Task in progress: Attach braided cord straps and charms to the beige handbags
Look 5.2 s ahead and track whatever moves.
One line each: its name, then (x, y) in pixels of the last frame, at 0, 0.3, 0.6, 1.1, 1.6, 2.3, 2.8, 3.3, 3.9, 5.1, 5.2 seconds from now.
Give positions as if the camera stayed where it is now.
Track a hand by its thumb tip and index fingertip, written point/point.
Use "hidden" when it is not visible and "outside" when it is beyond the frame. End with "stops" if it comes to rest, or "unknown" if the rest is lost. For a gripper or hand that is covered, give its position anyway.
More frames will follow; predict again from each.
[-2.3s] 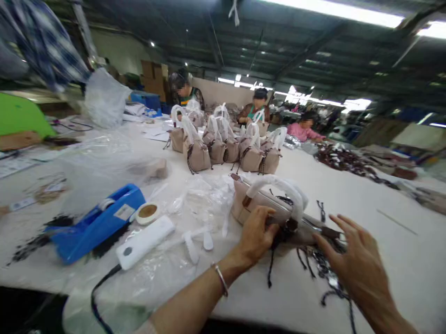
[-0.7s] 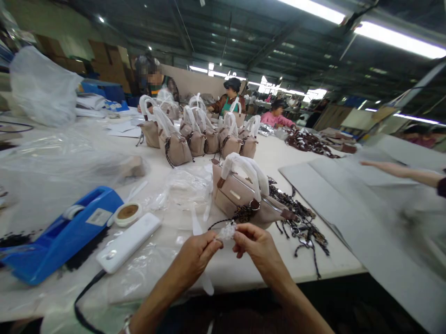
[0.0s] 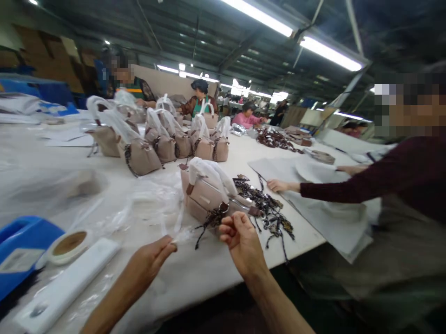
braided cord charm: (213, 219) (213, 219) (213, 219) (213, 219) (213, 219) (224, 221) (225, 223) (227, 229) (229, 230) (225, 227) (225, 228)
left hand: (173, 245)/(173, 254) (153, 238)/(152, 226) (219, 279)/(222, 257) (215, 267)/(216, 279) (231, 266)/(226, 279) (220, 219)/(221, 219) (222, 219)/(223, 214) (222, 218)/(224, 220) (218, 218)/(220, 213) (217, 212)/(222, 216) (218, 213)/(222, 216)
right hand: (238, 213)/(238, 218) (269, 218)/(267, 226) (240, 247)/(238, 257) (272, 256)/(271, 251) (230, 272)/(228, 273) (230, 217)/(228, 218) (230, 216)/(228, 218) (231, 215)/(227, 218) (230, 220)/(227, 224) (227, 216)/(225, 220) (227, 216)/(224, 219)

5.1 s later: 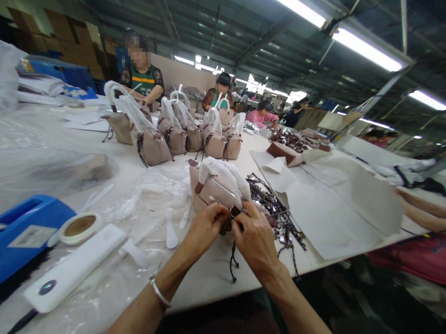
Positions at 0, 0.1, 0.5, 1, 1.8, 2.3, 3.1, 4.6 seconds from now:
beige handbag: (220, 195) (219, 196) (220, 195) (222, 202) (221, 196) (218, 198) (215, 196) (217, 204)
braided cord charm: (231, 230) (231, 231) (232, 233) (233, 226) stops
left hand: (226, 215)/(230, 219) (226, 215)/(230, 219) (228, 213)/(230, 214) (233, 199)/(234, 205) (233, 209)/(237, 203) (239, 205)/(230, 203) (237, 208)/(230, 208) unknown
right hand: (236, 220)/(233, 224) (236, 220)/(232, 223) (238, 218)/(236, 218) (247, 205)/(239, 206) (244, 205)/(243, 207) (242, 208)/(240, 213) (242, 212)/(237, 214) (246, 202)/(241, 199)

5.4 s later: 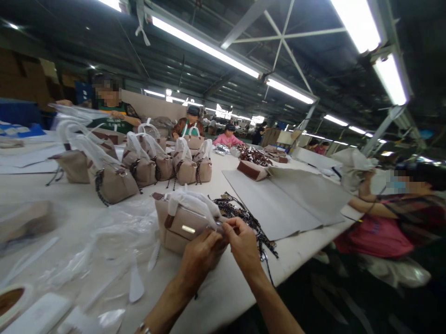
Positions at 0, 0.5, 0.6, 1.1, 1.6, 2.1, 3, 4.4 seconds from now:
beige handbag: (188, 228) (186, 231) (187, 231) (188, 227) (187, 226) (187, 225) (185, 228) (237, 160)
braided cord charm: (213, 255) (211, 265) (207, 266) (202, 260) (199, 263) (199, 262) (200, 262) (236, 162)
left hand: (220, 240)/(222, 244) (222, 241)/(223, 242) (220, 239)/(218, 240) (210, 234)/(208, 236) (210, 235)/(206, 238) (209, 234)/(207, 240) (206, 234)/(205, 244) unknown
right hand: (223, 222)/(224, 228) (229, 220)/(228, 222) (227, 226)/(225, 225) (217, 235)/(212, 237) (216, 234)/(210, 237) (215, 234)/(207, 236) (213, 236)/(210, 247) (246, 154)/(247, 159)

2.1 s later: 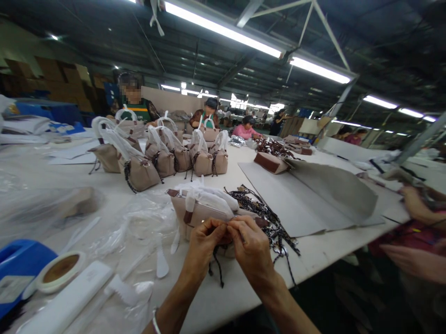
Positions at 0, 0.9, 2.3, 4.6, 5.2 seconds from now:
beige handbag: (206, 215) (204, 218) (255, 151) (232, 159) (232, 159)
beige handbag: hidden hidden hidden (226, 195) (219, 226)
braided cord charm: (219, 252) (219, 253) (254, 153) hidden hidden
right hand: (234, 226)/(226, 228) (232, 228)/(229, 239) (265, 145)/(266, 150) (232, 150)/(232, 148) (238, 188)/(236, 179)

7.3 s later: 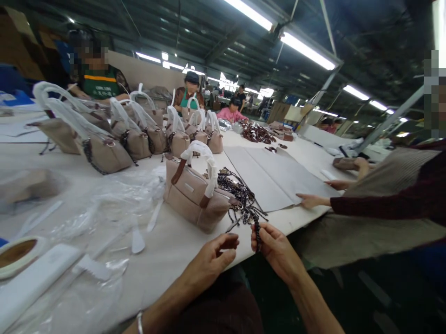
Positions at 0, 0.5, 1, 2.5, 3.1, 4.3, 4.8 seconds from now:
braided cord charm: (257, 236) (224, 254) (212, 257) (202, 253) (193, 257) (208, 240) (215, 221)
left hand: (236, 251)/(239, 238) (222, 240)/(223, 240) (217, 238)/(218, 253) (204, 243)/(203, 261) (193, 237)/(197, 235) (195, 210)/(196, 201) (213, 196)/(209, 196)
right hand: (259, 228)/(253, 228) (229, 269)/(228, 266) (228, 248)/(223, 230) (210, 241)/(204, 240) (209, 240)/(209, 245) (218, 218)/(215, 225) (219, 203)/(217, 211)

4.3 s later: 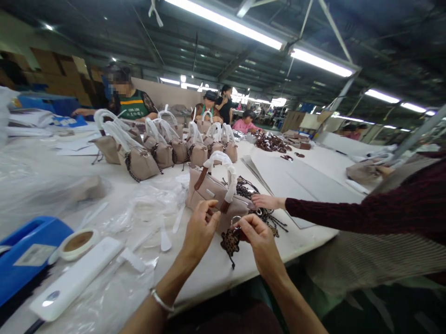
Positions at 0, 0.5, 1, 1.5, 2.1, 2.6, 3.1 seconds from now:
beige handbag: (216, 199) (214, 196) (211, 203) (209, 202) (208, 204) (211, 205) (212, 200)
braided cord charm: (231, 239) (236, 224) (232, 213) (235, 216) (231, 222) stops
left hand: (219, 212)/(219, 204) (233, 201)/(229, 200) (238, 200)/(234, 205) (233, 198)/(230, 203) (234, 205)/(233, 209) (232, 208)/(232, 209) (233, 202)/(231, 207)
right hand: (240, 219)/(237, 227) (240, 207)/(237, 215) (243, 197)/(244, 206) (242, 200)/(244, 208) (237, 200)/(239, 207) (234, 208)/(237, 210) (231, 202)/(236, 206)

